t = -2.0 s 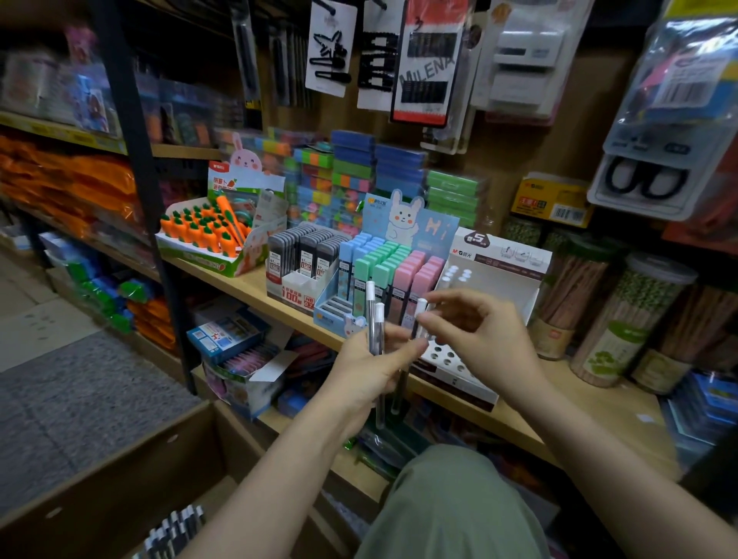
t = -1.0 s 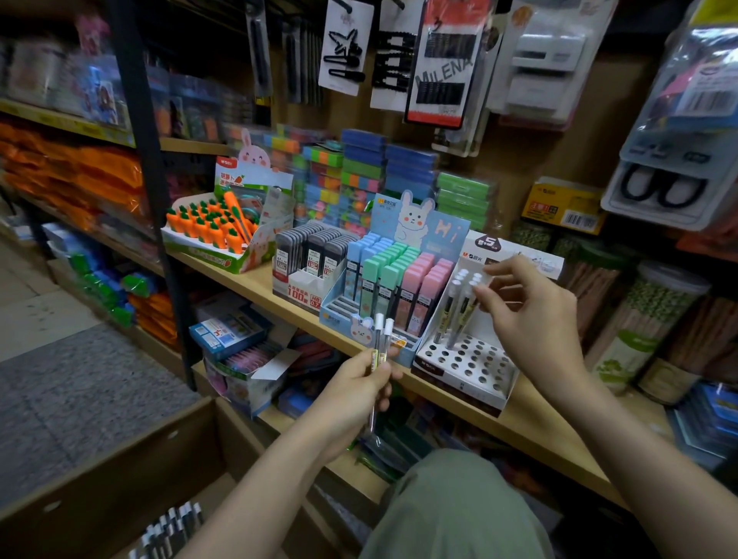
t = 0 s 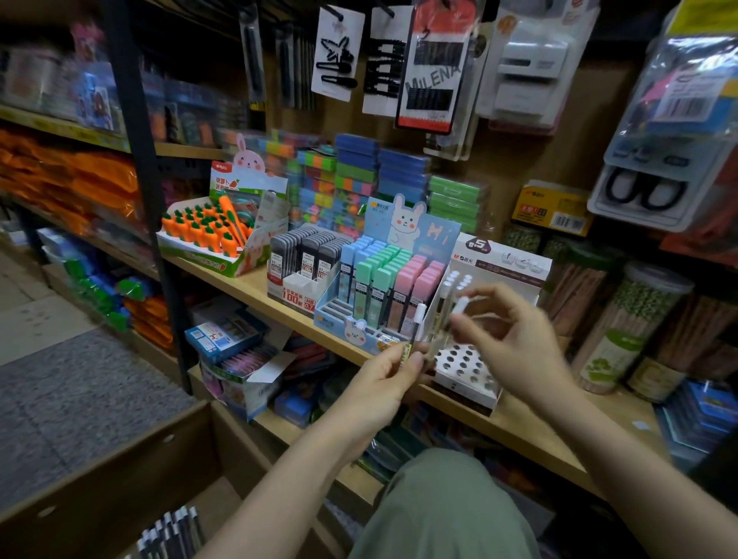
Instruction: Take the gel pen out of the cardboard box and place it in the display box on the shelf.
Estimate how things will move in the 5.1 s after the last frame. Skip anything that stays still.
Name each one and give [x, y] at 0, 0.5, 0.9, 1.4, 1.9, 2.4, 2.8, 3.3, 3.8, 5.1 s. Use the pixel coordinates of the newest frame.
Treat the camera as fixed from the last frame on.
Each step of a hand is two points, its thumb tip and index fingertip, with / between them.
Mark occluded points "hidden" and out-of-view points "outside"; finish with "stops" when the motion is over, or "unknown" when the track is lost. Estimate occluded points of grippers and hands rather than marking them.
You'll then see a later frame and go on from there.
white-capped gel pen: [443, 337] [479, 301] [478, 304] [473, 307] [473, 314] [473, 314] hidden hidden hidden hidden
white-capped gel pen: [407, 352] [413, 346] [414, 351] [414, 351] [419, 344] [497, 304] [486, 315] [470, 312] [468, 317] hidden
left hand: [421, 353]/[441, 351] [414, 342]/[423, 337] [416, 348]/[422, 339] [415, 347]/[421, 337] [425, 353]/[429, 339] [448, 380]/[453, 355] [439, 393]/[455, 362] [441, 390]/[459, 362] [436, 393]/[460, 360] outside
right hand: [450, 315]/[455, 299] [489, 283]/[493, 267] [490, 279]/[491, 268] [481, 279]/[480, 268] [465, 303]/[470, 275] [507, 280]/[520, 264] [490, 295]/[499, 282] [474, 291]/[479, 280] [479, 303]/[475, 282] [184, 548]/[198, 524]

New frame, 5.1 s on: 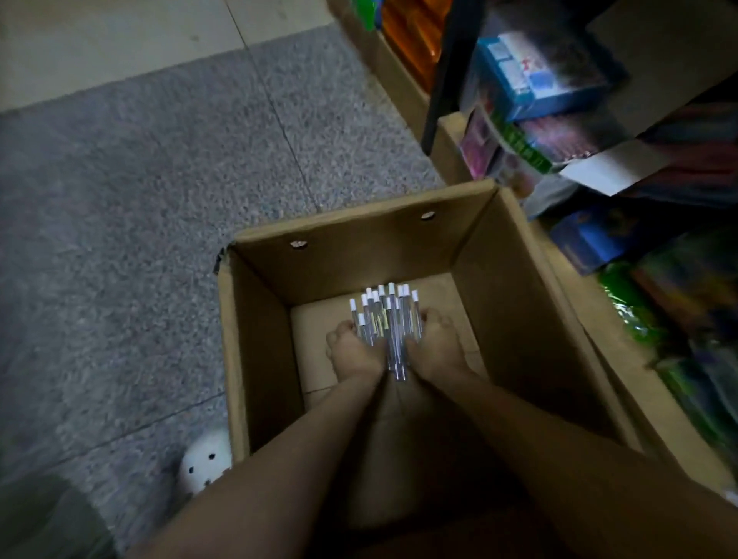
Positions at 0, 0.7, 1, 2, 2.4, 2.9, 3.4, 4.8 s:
bunch of white-capped gel pens: [385, 325] [400, 322] [377, 320] hidden hidden hidden hidden hidden
left hand: [381, 336]/[355, 326] [390, 328]/[385, 324] [380, 323]/[377, 321] unknown
right hand: [407, 335]/[420, 315] [412, 330]/[419, 328] [441, 339]/[438, 335] unknown

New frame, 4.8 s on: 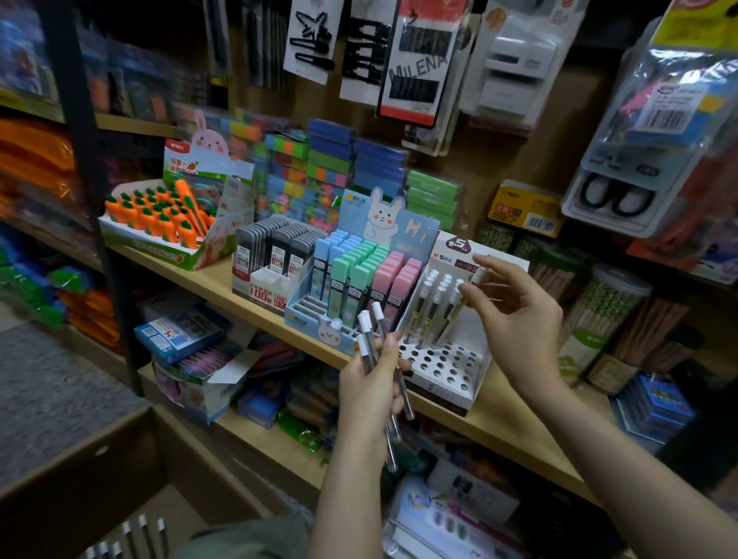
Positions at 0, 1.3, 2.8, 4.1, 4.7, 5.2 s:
bunch of white-capped gel pens: [379, 367] [407, 365] [411, 362] [422, 364] [408, 354] [412, 361]
white-capped gel pen: hidden hidden hidden [444, 331] [485, 312] [468, 318]
left hand: [394, 337]/[403, 334] [435, 344]/[444, 347] [424, 352]/[436, 340] [441, 344]/[463, 353] [427, 339]/[440, 330] [427, 359]/[444, 348]
right hand: [461, 287]/[473, 257] [462, 299]/[465, 271] [475, 273]/[485, 268] [441, 314]/[446, 277] [492, 290]/[492, 257] [480, 301]/[479, 274]

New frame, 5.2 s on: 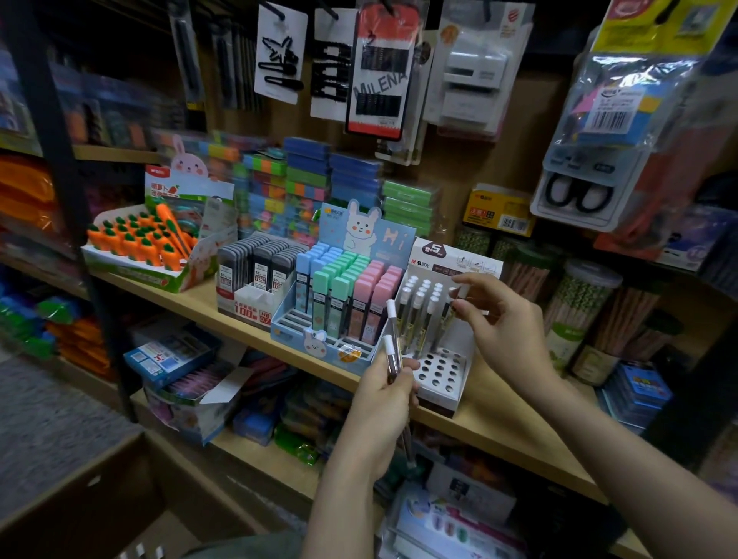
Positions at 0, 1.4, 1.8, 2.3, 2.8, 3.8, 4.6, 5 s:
white-capped gel pen: hidden [455, 320] [442, 323] [438, 327] hidden hidden hidden hidden
white-capped gel pen: hidden [379, 367] [392, 352] [397, 347] [449, 325] [437, 334] hidden hidden
left hand: [409, 364]/[424, 352] [391, 341]/[406, 332] [399, 348]/[412, 335] [401, 360]/[396, 342] [432, 368]/[421, 348] [437, 376]/[401, 361] [128, 532]/[129, 537] outside
right hand: [457, 303]/[453, 278] [459, 296]/[466, 268] [448, 300]/[453, 277] [442, 313]/[446, 291] [453, 306]/[462, 277] [434, 323]/[442, 297] [116, 515]/[128, 506] outside

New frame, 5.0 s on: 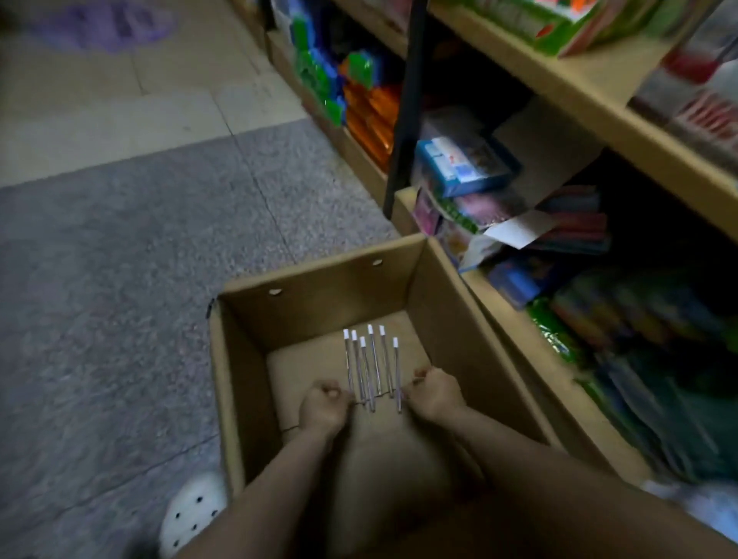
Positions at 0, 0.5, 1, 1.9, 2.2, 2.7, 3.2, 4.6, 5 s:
bunch of white-capped gel pens: [371, 367] [376, 362] [381, 368] outside outside outside outside outside outside
left hand: [348, 393]/[345, 393] [373, 359]/[360, 347] [379, 370]/[388, 365] unknown
right hand: [409, 383]/[412, 379] [380, 358]/[387, 349] [384, 374]/[384, 378] unknown

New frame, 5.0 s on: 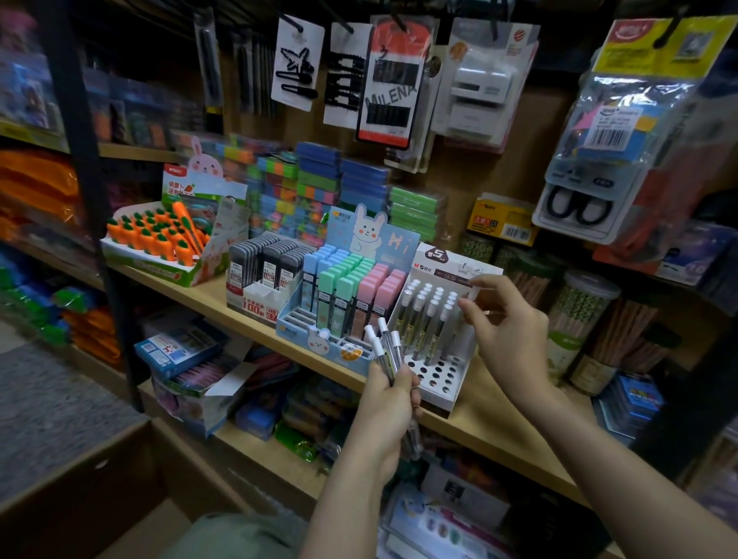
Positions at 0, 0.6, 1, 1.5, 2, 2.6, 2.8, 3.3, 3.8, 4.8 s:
bunch of white-capped gel pens: [393, 369] [402, 367] [412, 367] [391, 367] [390, 371] [396, 370] [401, 370] [396, 372] [383, 371] [409, 374]
white-capped gel pen: hidden hidden [429, 376] [467, 326] [462, 326] [452, 330] [449, 334] hidden hidden hidden
white-capped gel pen: hidden hidden hidden hidden hidden hidden hidden [438, 352] [453, 335] hidden
left hand: [403, 361]/[413, 365] [414, 364]/[432, 367] [426, 362]/[442, 347] [403, 362]/[414, 349] [402, 367]/[410, 348] [412, 367]/[426, 358] [419, 371]/[428, 361] [411, 369]/[424, 359] [391, 363]/[403, 354] [424, 362]/[434, 344]
right hand: [460, 301]/[469, 282] [459, 300]/[463, 300] [426, 339]/[431, 313] [475, 308]/[471, 282] [472, 308]/[469, 284] [459, 318]/[463, 303] [456, 320]/[459, 309] [446, 323]/[449, 303] [463, 328]/[462, 310] [490, 312]/[489, 282]

